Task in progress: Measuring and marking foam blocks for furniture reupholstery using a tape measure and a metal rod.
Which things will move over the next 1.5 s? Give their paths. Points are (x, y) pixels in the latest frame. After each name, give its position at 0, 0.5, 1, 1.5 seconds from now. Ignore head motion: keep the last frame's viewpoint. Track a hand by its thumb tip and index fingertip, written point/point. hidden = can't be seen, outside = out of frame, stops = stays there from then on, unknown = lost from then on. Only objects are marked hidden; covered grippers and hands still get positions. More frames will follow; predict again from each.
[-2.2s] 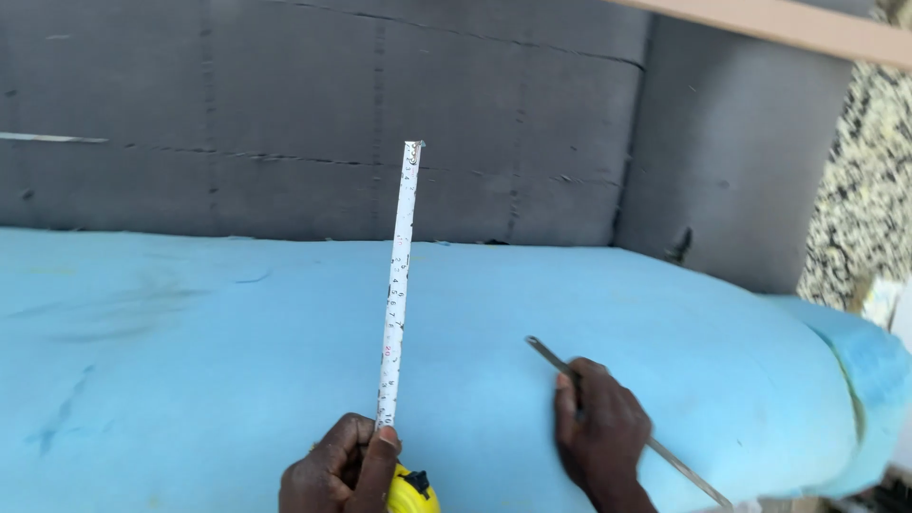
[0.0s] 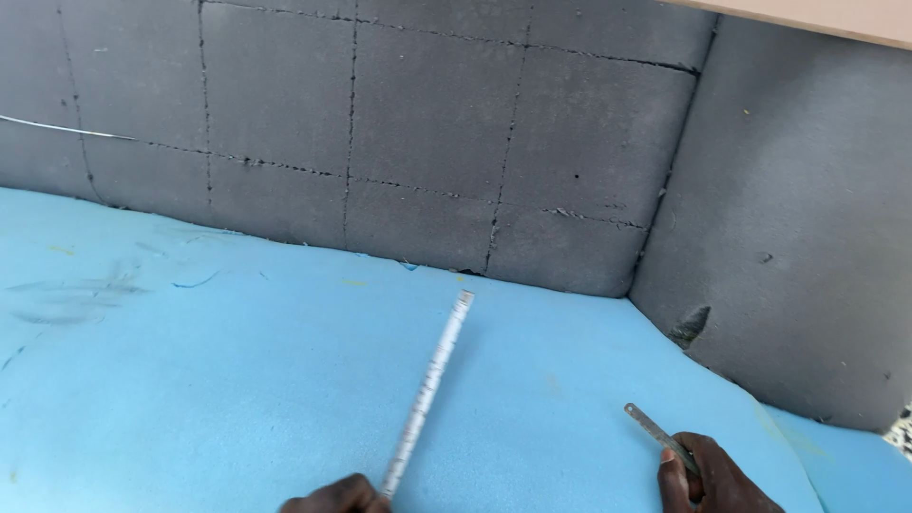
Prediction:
thin flat metal rod (hacksaw blade): (691, 463) (518, 305) (508, 310) (508, 310)
right hand: (664, 446)/(662, 448) (454, 303)/(447, 298) (445, 312)/(443, 315) (445, 308)/(444, 309)

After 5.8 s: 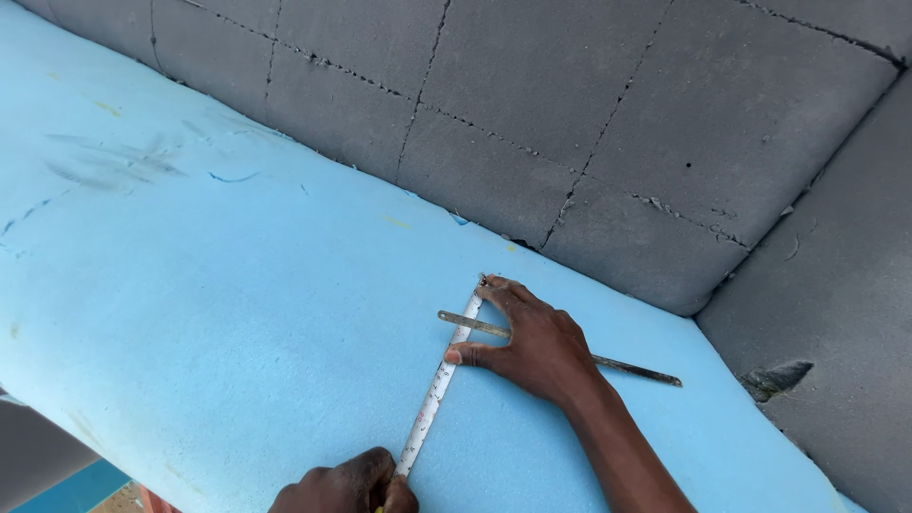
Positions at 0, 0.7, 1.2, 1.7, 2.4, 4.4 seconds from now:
yellow tape measure: (440, 382) (441, 378) (441, 379) (441, 379) (438, 379) (477, 349)
right hand: (446, 353)/(477, 285) (459, 334)/(472, 291) (459, 334)/(473, 291) (479, 327)/(476, 287) (474, 329)/(474, 287) (507, 308)/(504, 322)

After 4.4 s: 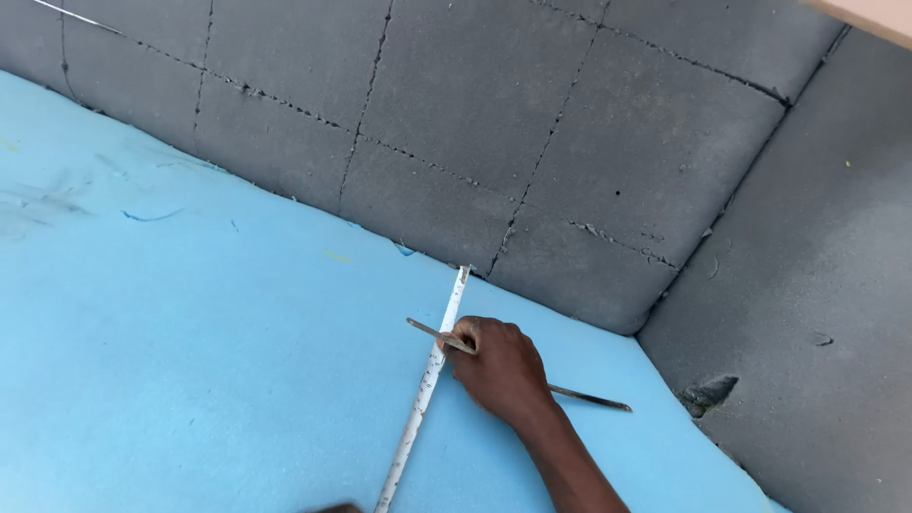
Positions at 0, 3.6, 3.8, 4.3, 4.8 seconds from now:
yellow tape measure: (425, 390) (431, 371) (427, 375) (431, 374) (433, 368)
thin flat metal rod (hacksaw blade): (519, 373) (530, 342) (526, 344) (542, 315) (572, 316)
right hand: (453, 346)/(451, 361) (467, 317)/(465, 292) (455, 314)/(466, 286) (448, 304)/(479, 258) (459, 291)/(484, 306)

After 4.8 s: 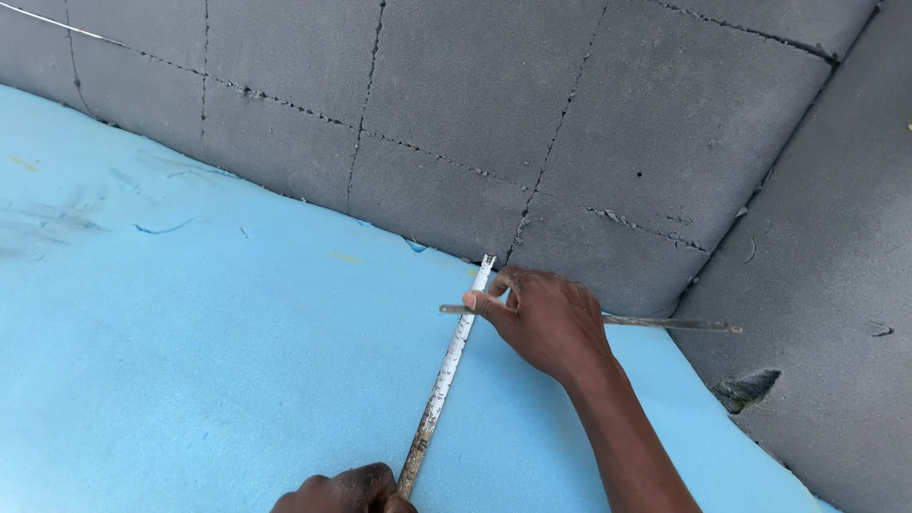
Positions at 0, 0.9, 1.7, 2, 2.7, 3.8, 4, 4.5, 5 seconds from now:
yellow tape measure: (445, 378) (445, 378) (445, 378) (445, 375) (444, 376) (428, 406) outside (419, 508) (421, 483)
thin flat metal rod (hacksaw blade): (591, 319) (577, 316) (573, 312) (651, 321) (630, 349) (722, 508) outside outside outside
left hand: (394, 499)/outside (393, 498)/outside (396, 498)/outside (393, 498)/outside (389, 511)/outside (396, 485)/outside (404, 474)/(393, 502) (424, 468)/(399, 471) (421, 457)/(397, 450)
right hand: (467, 296)/(496, 310) (505, 309)/(484, 307) (509, 310)/(477, 301) (562, 319)/(535, 317) (542, 369)/(505, 360) outside/(662, 478) outside outside outside

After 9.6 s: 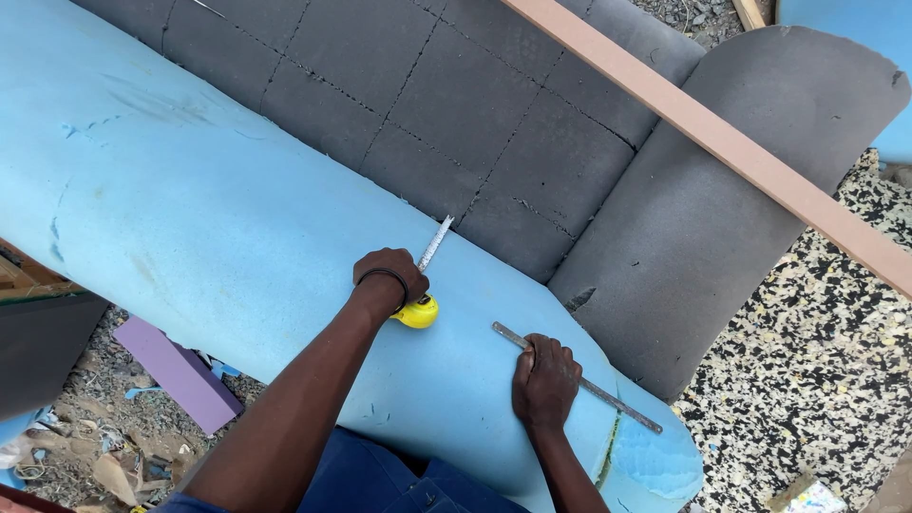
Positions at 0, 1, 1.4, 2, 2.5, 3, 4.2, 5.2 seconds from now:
yellow tape measure: (418, 309) (422, 312) (418, 310) (417, 310) (431, 335) (445, 320) stops
thin flat metal rod (hacksaw blade): (577, 378) (584, 366) (548, 286) (521, 267) (509, 263) (537, 233) (540, 248) (532, 248)
left hand: (420, 285)/(406, 282) (426, 285)/(408, 287) (425, 281)/(404, 289) (417, 280)/(401, 290) (433, 288)/(423, 308) stops
right hand: (530, 352)/(527, 342) (538, 334)/(533, 328) (507, 273)/(502, 269) (475, 231)/(484, 238) (461, 234)/(461, 228) (493, 205)/(498, 212) (501, 248)/(485, 244) (498, 247)/(482, 243)

